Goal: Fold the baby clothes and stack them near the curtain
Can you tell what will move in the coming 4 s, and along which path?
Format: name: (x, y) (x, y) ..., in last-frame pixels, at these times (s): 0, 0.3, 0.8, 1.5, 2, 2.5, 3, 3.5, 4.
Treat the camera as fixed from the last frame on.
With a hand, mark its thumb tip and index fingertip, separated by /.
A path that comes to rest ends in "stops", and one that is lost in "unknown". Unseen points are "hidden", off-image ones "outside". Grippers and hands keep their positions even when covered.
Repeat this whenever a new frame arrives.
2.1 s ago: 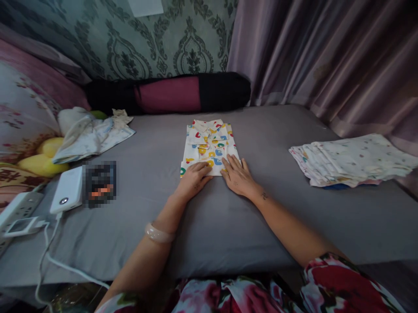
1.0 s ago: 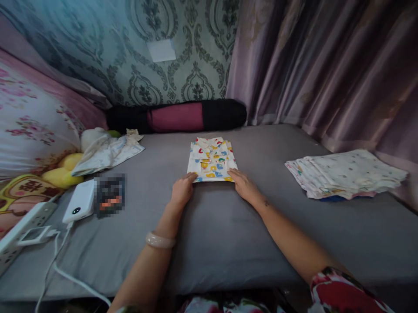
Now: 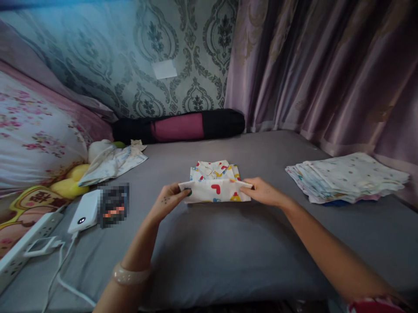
white baby garment with colorful letters: (215, 183) (216, 179) stops
left hand: (191, 191)/(194, 190) (191, 172)/(194, 176) (194, 164)/(194, 166) (194, 167)/(191, 170) (193, 167)/(190, 170) (209, 168)/(204, 162) (211, 173)/(209, 166) (210, 170)/(205, 164) (207, 172)/(201, 165)
right hand: (240, 189)/(240, 194) (234, 171)/(233, 171) (233, 162)/(233, 163) (234, 164)/(235, 165) (234, 165)/(235, 165) (216, 167)/(215, 162) (213, 172)/(212, 165) (214, 169)/(217, 163) (218, 169)/(224, 162)

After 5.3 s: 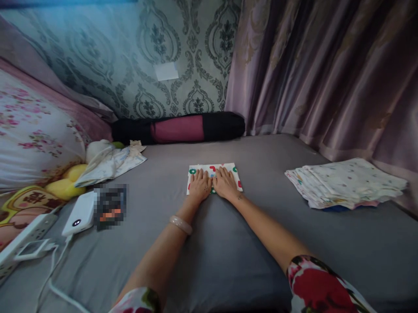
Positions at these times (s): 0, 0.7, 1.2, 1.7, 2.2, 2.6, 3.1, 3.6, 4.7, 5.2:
left hand: (210, 179)/(206, 172) (209, 177)/(206, 174) (203, 173)/(196, 168) (204, 172)/(197, 166) (208, 177)/(202, 170) (209, 177)/(206, 171) (203, 176)/(203, 171) (194, 175)/(198, 171) (183, 171)/(187, 170) (181, 171)/(185, 169)
right hand: (214, 177)/(216, 169) (218, 174)/(221, 172) (220, 171)/(225, 165) (219, 171)/(223, 164) (214, 175)/(216, 168) (212, 174)/(212, 166) (209, 175)/(210, 167) (205, 178)/(207, 171) (194, 174)/(197, 166) (191, 175)/(194, 167)

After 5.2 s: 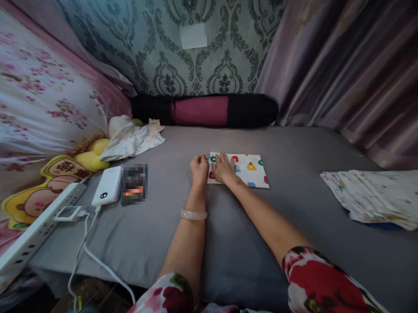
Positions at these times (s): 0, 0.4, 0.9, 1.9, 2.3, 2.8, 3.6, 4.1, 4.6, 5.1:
white baby garment with colorful letters: (237, 170) (237, 170) (237, 170) (237, 170) (237, 170) (237, 170) (234, 170) (234, 169) (238, 164) (237, 152)
left hand: (203, 158)/(206, 156) (200, 157)/(203, 156) (211, 155)/(213, 155) (213, 160)/(214, 161) (220, 164)/(222, 160) (230, 170)/(228, 163) (220, 160)/(221, 155) (220, 159)/(221, 156) (222, 147)/(223, 148) (218, 148)/(224, 145)
right hand: (212, 163)/(215, 155) (207, 165)/(210, 157) (226, 163)/(228, 155) (240, 166)/(242, 158) (244, 165)/(246, 158) (248, 165)/(251, 159) (250, 161)/(247, 158) (250, 159)/(247, 155) (263, 153)/(259, 154) (260, 153)/(255, 153)

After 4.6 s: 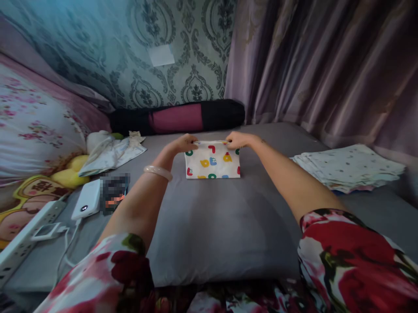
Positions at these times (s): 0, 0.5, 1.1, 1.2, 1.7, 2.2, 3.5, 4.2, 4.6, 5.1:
white baby garment with colorful letters: (212, 161) (210, 150) (212, 165) stops
left hand: (196, 148)/(197, 148) (192, 149)/(198, 146) (190, 180)/(201, 175) (189, 182)/(201, 177) (206, 161)/(207, 154) (209, 163)/(209, 156) (203, 162)/(197, 157) (194, 163)/(195, 159) (199, 160)/(198, 154) (203, 162)/(199, 157)
right hand: (231, 148)/(229, 149) (228, 148)/(225, 149) (234, 177)/(225, 176) (235, 178)/(225, 176) (217, 160)/(213, 154) (211, 164)/(210, 156) (218, 160)/(228, 154) (225, 161)/(232, 156) (219, 158)/(225, 152) (218, 160)/(223, 154)

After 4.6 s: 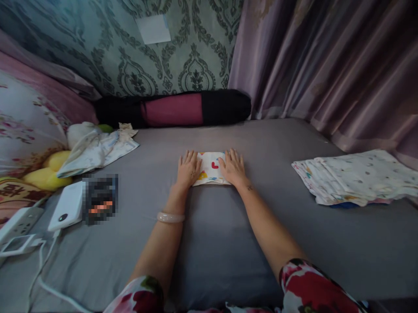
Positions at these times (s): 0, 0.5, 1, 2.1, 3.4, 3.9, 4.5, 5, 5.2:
left hand: (198, 161)/(196, 153) (202, 163)/(197, 156) (209, 166)/(205, 158) (192, 163)/(193, 159) (181, 164)/(183, 160) (176, 164)/(179, 159) (184, 163)/(187, 159) (198, 166)/(200, 163) (197, 166)/(200, 162)

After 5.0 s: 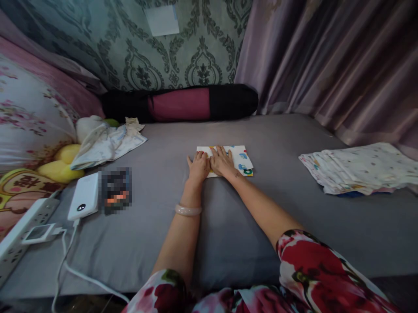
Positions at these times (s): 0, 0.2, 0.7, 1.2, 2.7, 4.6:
white baby garment with colorful letters: (223, 162) (223, 162) (223, 162) (223, 162) (224, 161) (300, 149)
left hand: (209, 159)/(210, 156) (208, 159)/(210, 156) (213, 161)/(213, 156) (213, 161)/(213, 156) (202, 157)/(197, 156) (267, 141)/(262, 144)

